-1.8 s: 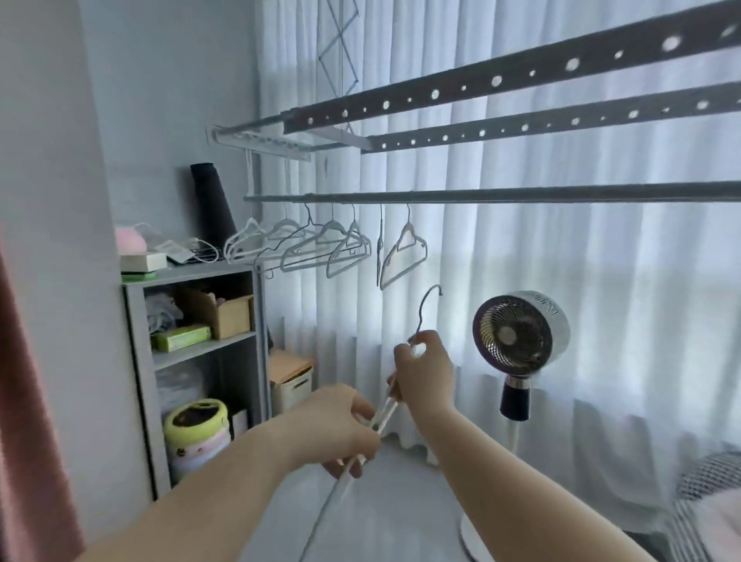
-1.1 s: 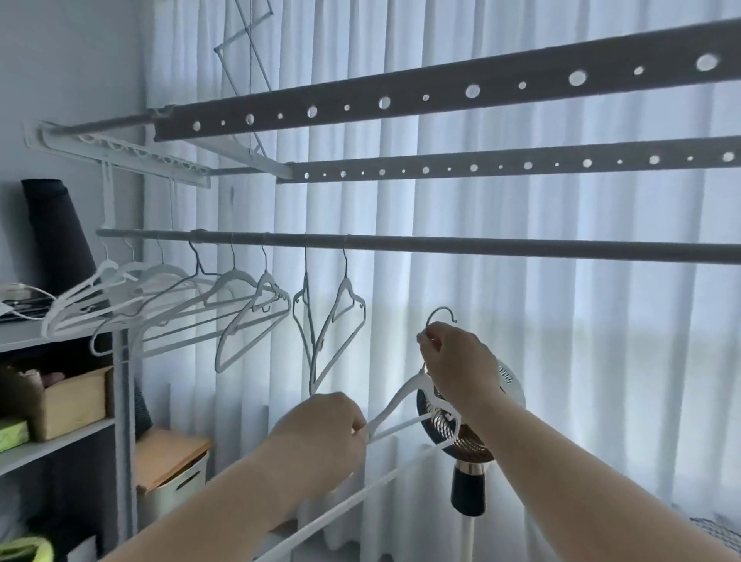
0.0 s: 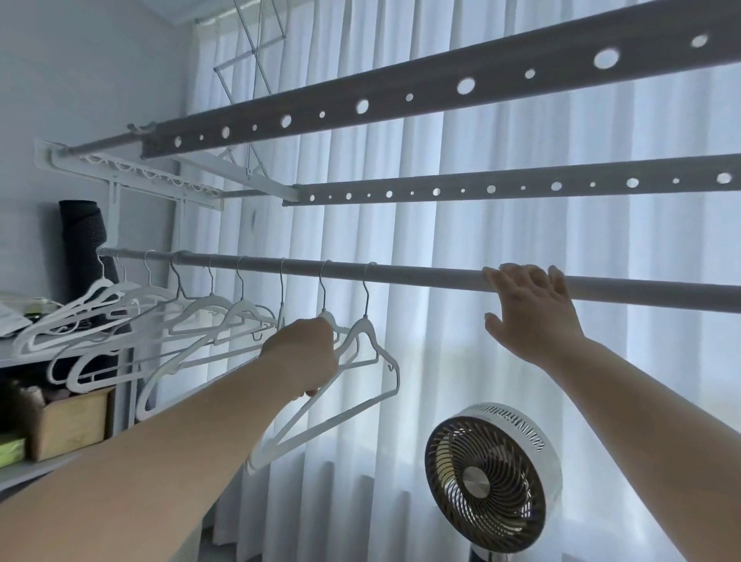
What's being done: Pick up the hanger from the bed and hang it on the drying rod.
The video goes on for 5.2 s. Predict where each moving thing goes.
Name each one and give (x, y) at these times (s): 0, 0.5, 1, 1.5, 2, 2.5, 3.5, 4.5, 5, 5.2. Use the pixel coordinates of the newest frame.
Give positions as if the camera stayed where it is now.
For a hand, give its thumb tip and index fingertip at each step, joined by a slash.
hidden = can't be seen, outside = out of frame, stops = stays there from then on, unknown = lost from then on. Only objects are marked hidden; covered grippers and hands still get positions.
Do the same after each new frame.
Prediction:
white plastic hanger: (344, 386) (350, 390) (372, 392) (372, 392) (381, 403) (398, 405) (409, 440) hidden hidden hidden
left hand: (317, 352)/(327, 358) (329, 355)/(330, 363) (337, 363)/(328, 362) (298, 381)/(306, 393) (315, 400)/(286, 372) (301, 422)/(295, 425) outside unknown
right hand: (484, 305)/(484, 256) (484, 308)/(484, 258) (477, 312)/(480, 265) (441, 320)/(435, 288) (391, 370)/(391, 361) (408, 372)/(400, 366) (142, 440)/(129, 434) unknown

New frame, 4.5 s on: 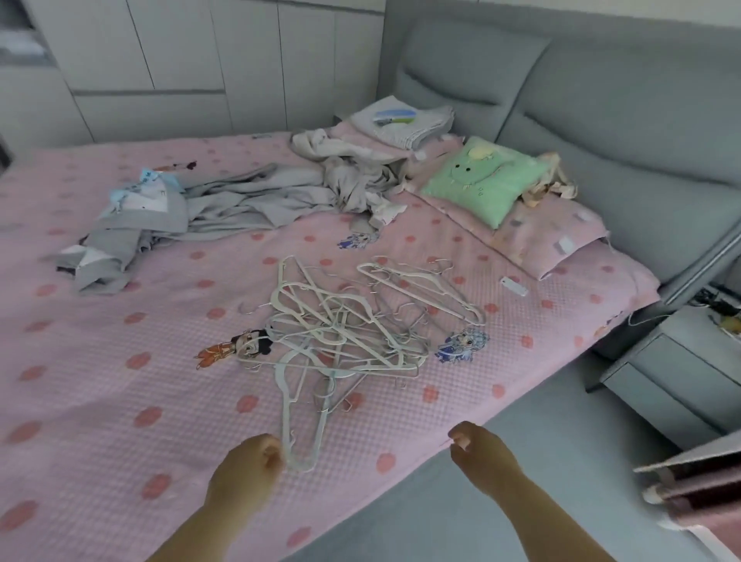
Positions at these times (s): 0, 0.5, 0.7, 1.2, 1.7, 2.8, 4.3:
gray metal wire hanger: (336, 353) (336, 353) (336, 353) (325, 359) (363, 324) (353, 369) (366, 355)
left hand: (278, 444)/(290, 448) (268, 386)/(257, 369) (267, 402)/(257, 414) (269, 395)/(256, 372) (300, 310)/(295, 327) (264, 371)/(264, 384) (271, 333)/(273, 339)
right hand: (452, 441)/(444, 430) (373, 369)/(376, 351) (377, 355)/(384, 338) (382, 351)/(379, 352) (402, 318)/(402, 325) (406, 377)/(407, 396) (421, 352)/(412, 356)

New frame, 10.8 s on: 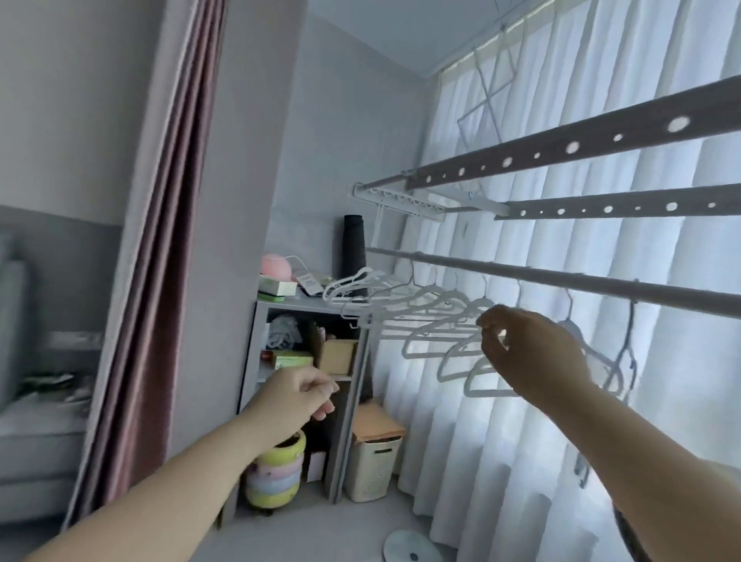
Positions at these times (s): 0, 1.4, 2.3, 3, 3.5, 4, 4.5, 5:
right hand: (486, 318)/(470, 311) outside unknown

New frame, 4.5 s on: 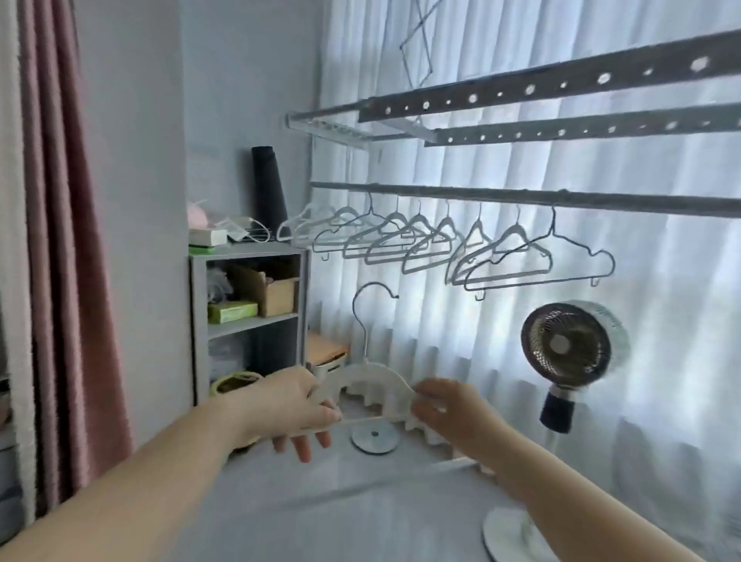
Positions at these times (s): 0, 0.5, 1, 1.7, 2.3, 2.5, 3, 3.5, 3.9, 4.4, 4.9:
white plastic hanger: (368, 429) (545, 356) (587, 280) (614, 260) (614, 264) (618, 266) (611, 271) stops
left hand: (341, 409)/(344, 424) (513, 333)/(510, 344) (562, 264)/(571, 260) (584, 239)/(585, 242) (585, 241)/(583, 249) (596, 246)/(582, 253) (539, 253)/(534, 254) (226, 511)/(251, 530) unknown
right hand: (415, 399)/(407, 398) (584, 358)/(577, 362) (672, 264)/(666, 246) (689, 243)/(694, 215) (685, 248)/(693, 217) (679, 243)/(685, 216) (605, 238)/(596, 221) (385, 361)/(371, 367) outside unknown

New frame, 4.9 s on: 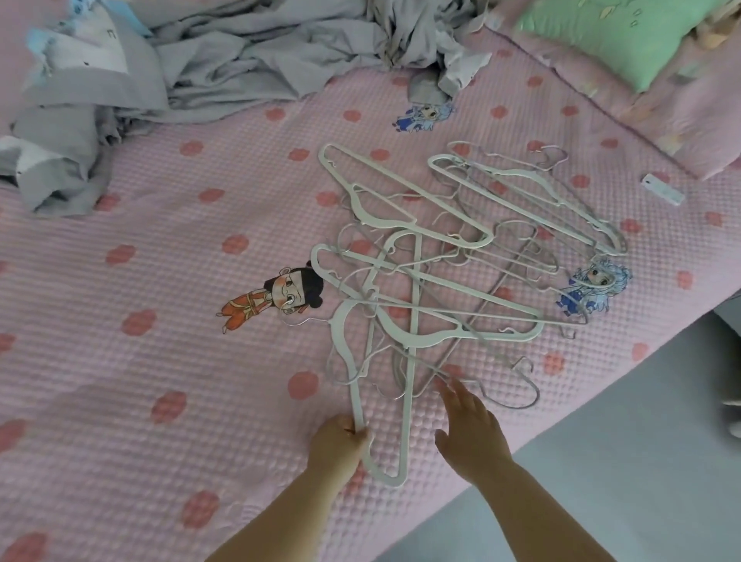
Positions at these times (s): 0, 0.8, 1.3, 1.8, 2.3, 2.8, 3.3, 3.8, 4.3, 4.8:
white plastic hanger: (379, 353) (283, 363) (154, 349) (413, 297) hidden hidden hidden hidden hidden hidden
left hand: (370, 425)/(367, 435) (197, 408)/(205, 421) outside (115, 193)/(98, 257) unknown
right hand: (434, 419)/(433, 368) (439, 401)/(436, 353) (383, 338)/(377, 299) (561, 279)/(571, 221) unknown

